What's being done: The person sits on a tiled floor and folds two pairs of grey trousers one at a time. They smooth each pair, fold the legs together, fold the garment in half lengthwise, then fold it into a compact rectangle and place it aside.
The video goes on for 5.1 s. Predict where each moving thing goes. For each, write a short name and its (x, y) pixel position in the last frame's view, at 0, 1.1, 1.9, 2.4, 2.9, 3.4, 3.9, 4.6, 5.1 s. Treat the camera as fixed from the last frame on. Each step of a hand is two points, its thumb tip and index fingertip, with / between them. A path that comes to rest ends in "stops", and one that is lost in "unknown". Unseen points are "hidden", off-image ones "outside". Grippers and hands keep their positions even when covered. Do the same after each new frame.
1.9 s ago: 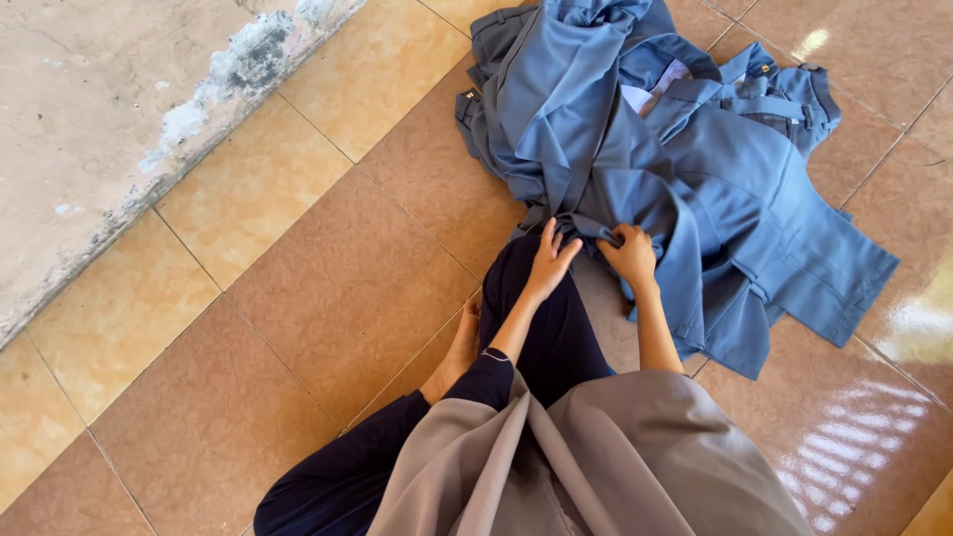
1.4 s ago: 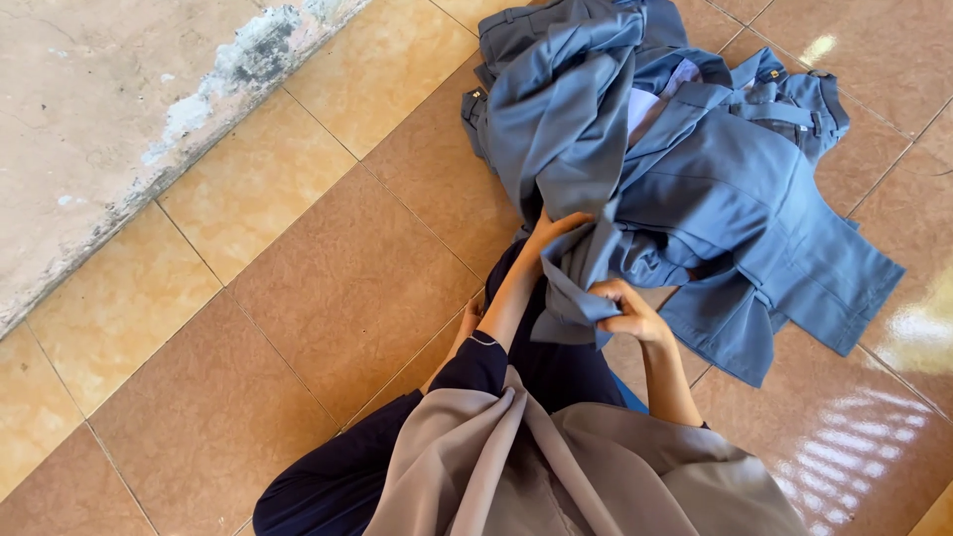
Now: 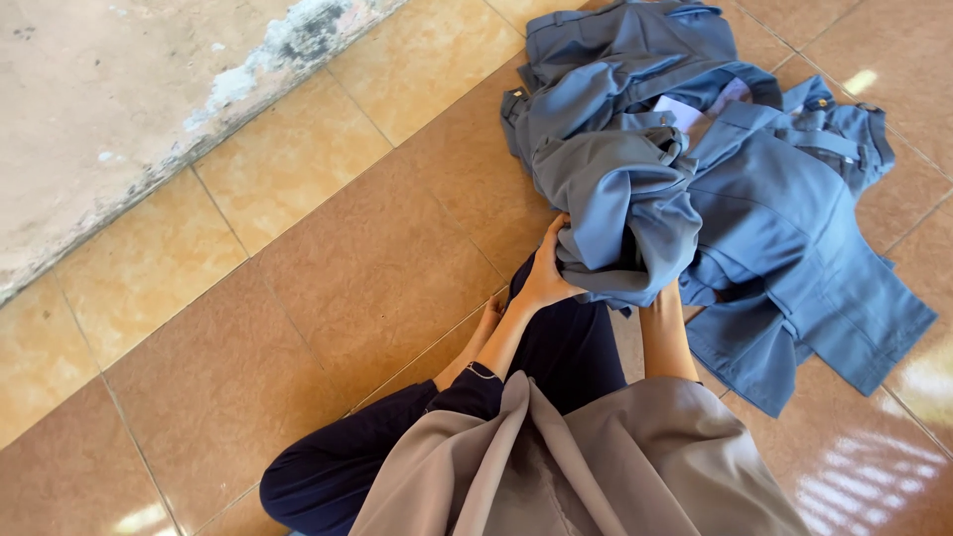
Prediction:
blue-grey trousers: (618, 208) (333, 303) (368, 293) (372, 295) (396, 283) (404, 282) (399, 304) (405, 298) (387, 298)
left hand: (599, 288)/(564, 213) (313, 360)/(268, 385) (380, 365)/(377, 372) (416, 361)/(399, 372) (443, 361)/(435, 365) (399, 302)/(371, 301) (344, 322)/(359, 342) (385, 343)/(355, 311) (312, 338)/(290, 341)
right hand: (668, 289)/(711, 253) (370, 318)/(363, 264) (391, 269)/(413, 282) (406, 313)/(386, 296) (452, 281)/(456, 259) (441, 289)/(453, 264) (438, 267)/(459, 266) (442, 274)/(451, 265) (434, 275)/(443, 265)

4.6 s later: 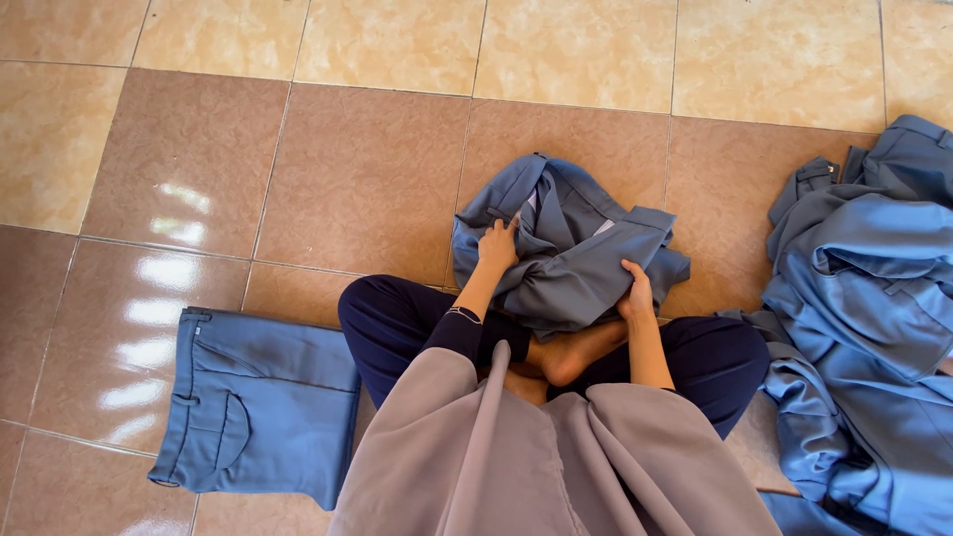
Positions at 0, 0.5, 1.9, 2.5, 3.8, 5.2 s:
blue-grey trousers: (566, 243) (568, 234) (562, 217) (531, 198) (473, 218) (561, 199)
left hand: (514, 261)/(515, 215) (492, 211)/(481, 199) (512, 155)/(498, 177) (543, 199)/(500, 183) (396, 184)/(366, 175) (546, 253)/(546, 242)
right hand: (621, 255)/(625, 252) (616, 250)/(620, 247) (584, 181)/(578, 193) (522, 228)/(521, 204) (493, 266)/(504, 267) (596, 237)/(603, 236)

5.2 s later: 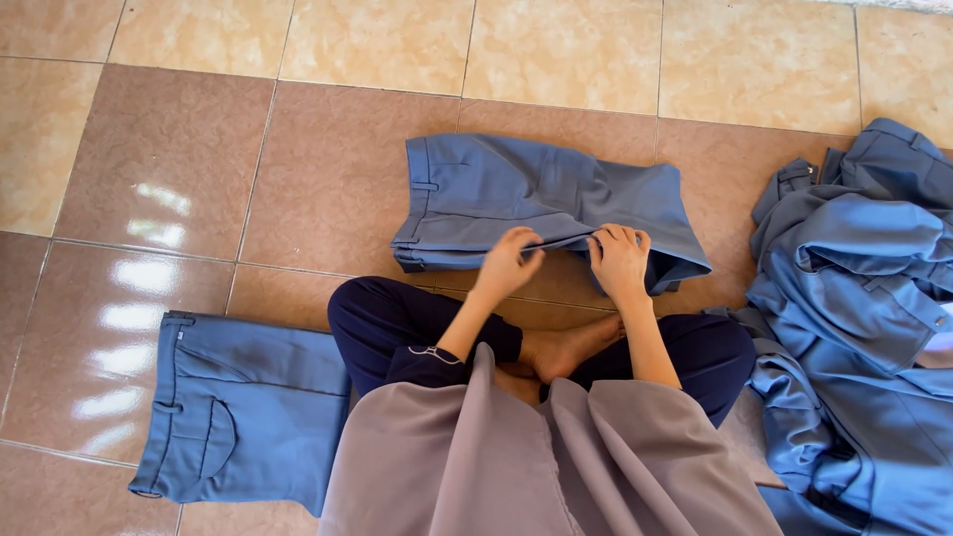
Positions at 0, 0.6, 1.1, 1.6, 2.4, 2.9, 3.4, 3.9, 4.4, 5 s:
blue-grey trousers: (554, 201) (546, 198) (527, 187) (480, 193) (478, 192) (533, 196) (552, 161) (512, 198) (505, 194) (458, 196)
left hand: (540, 255)/(540, 244) (503, 229)/(501, 217) (522, 183)/(518, 179) (429, 144)/(434, 150) (352, 146)/(331, 141) (392, 129)/(380, 112) (351, 184)/(335, 180) (414, 246)/(405, 214) (467, 250)/(445, 210) (393, 244)/(373, 215)
right hand: (588, 239)/(595, 238) (584, 235)/(588, 234) (601, 251)/(611, 244) (558, 269)/(571, 265) (670, 252)/(702, 235) (751, 213)/(746, 200) (694, 250)/(690, 228) (629, 272)/(625, 259) (620, 275)/(619, 255) (624, 278)/(631, 252)

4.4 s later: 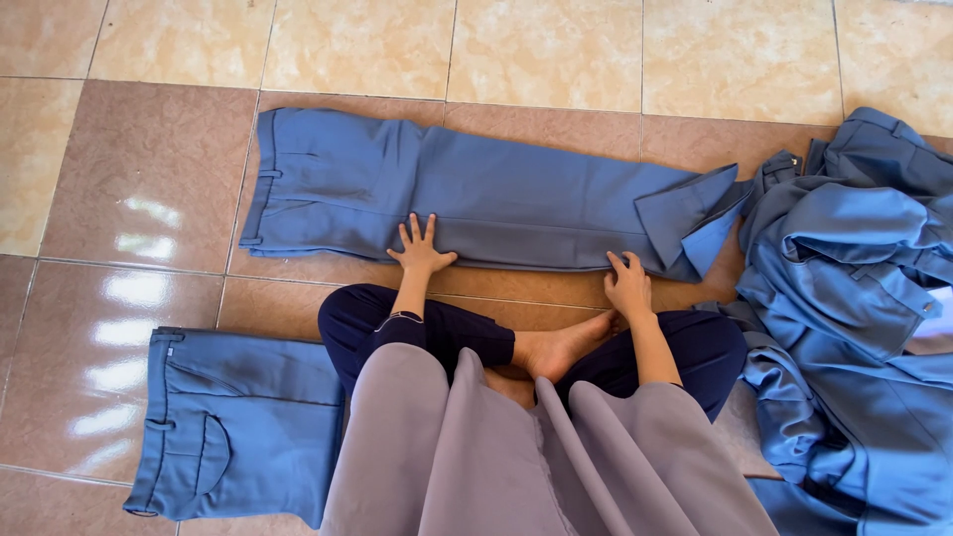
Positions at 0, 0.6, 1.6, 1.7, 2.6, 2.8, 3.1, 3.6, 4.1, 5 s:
blue-grey trousers: (491, 198) (444, 202) (429, 201) (429, 202) (431, 204) (435, 205) (434, 207) (467, 209) (428, 210) (393, 210)
left hand: (455, 256)/(432, 216) (381, 252)/(360, 224) (414, 255)/(383, 217) (417, 255)/(384, 218) (420, 262)/(389, 220) (423, 262)/(392, 219) (424, 263)/(394, 221) (438, 259)/(425, 234) (520, 254)/(518, 253) (419, 219)/(418, 207)
right hand: (610, 274)/(608, 254) (614, 278)/(620, 250) (634, 272)/(653, 257) (638, 270)/(655, 257) (673, 256)/(673, 252) (675, 258)/(678, 253) (663, 263)/(693, 266) (722, 256)/(727, 256) (566, 267)/(570, 259) (559, 272)/(569, 247)

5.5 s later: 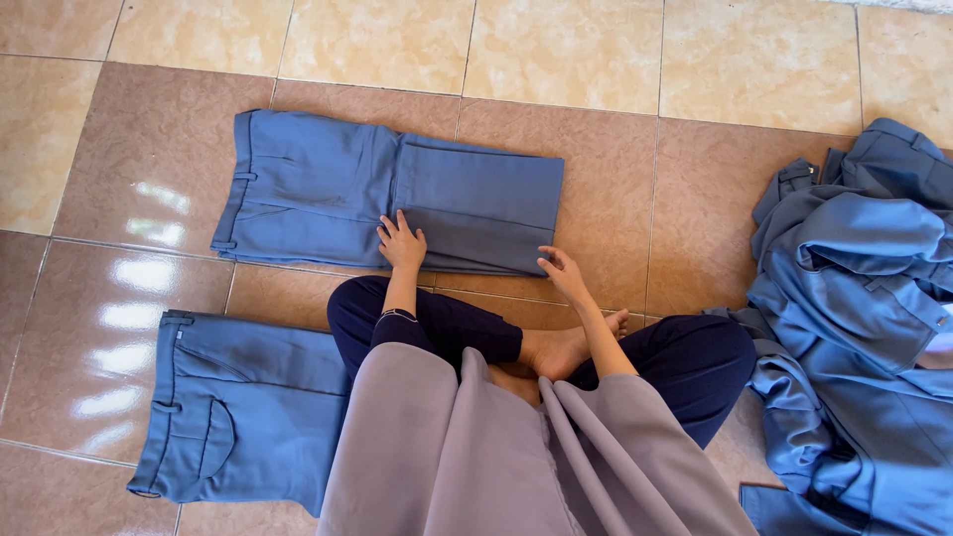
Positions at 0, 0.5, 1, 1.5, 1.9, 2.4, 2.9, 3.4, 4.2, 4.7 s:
blue-grey trousers: (392, 197) (404, 196) (539, 209) (567, 220) (556, 215) (558, 216) (553, 214) (525, 212) (494, 208) (523, 198)
left hand: (419, 232)/(397, 211) (434, 236)/(412, 212) (450, 239)/(433, 206) (463, 248)/(430, 212) (461, 244)/(416, 213) (433, 239)/(413, 223) (462, 228)/(456, 218) (536, 235)/(528, 221) (476, 253)/(451, 226) (468, 242)/(460, 203)
right hand: (538, 258)/(539, 244) (556, 254)/(559, 248) (724, 249)/(739, 243) (678, 242)/(682, 236) (611, 271)/(619, 246) (618, 271)/(641, 241) (637, 251)/(638, 233) (531, 276)/(531, 253) (577, 284)/(555, 247) (519, 297)/(523, 292)

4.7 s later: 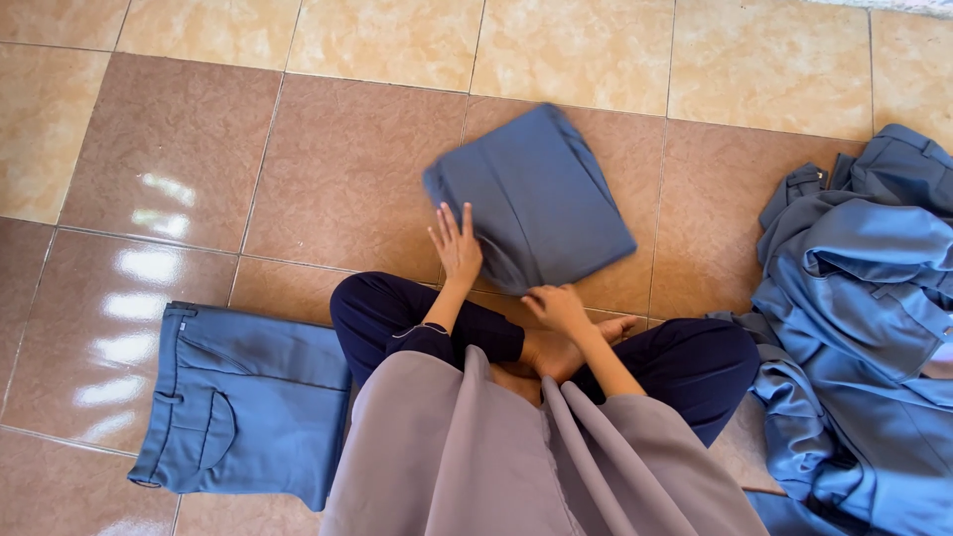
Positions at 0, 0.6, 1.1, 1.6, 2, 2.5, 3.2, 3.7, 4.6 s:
blue-grey trousers: (530, 199) (541, 202) (542, 204) (541, 206) (542, 205) (542, 204) (544, 208) (544, 205) (591, 168)
left hand: (474, 243)/(467, 204) (489, 256)/(465, 240) (499, 257)/(487, 246) (492, 260)/(478, 256) (489, 258)/(474, 253) (488, 255)/(474, 253) (490, 254)/(476, 254) (485, 250)/(464, 234) (601, 289)/(600, 279)
right hand: (524, 299)/(528, 294) (590, 273)/(606, 261) (579, 273)/(587, 263) (582, 275)/(603, 270) (580, 273)/(603, 272) (577, 278)/(584, 275) (588, 271)/(593, 278) (592, 267)/(616, 263) (515, 243)/(522, 199)

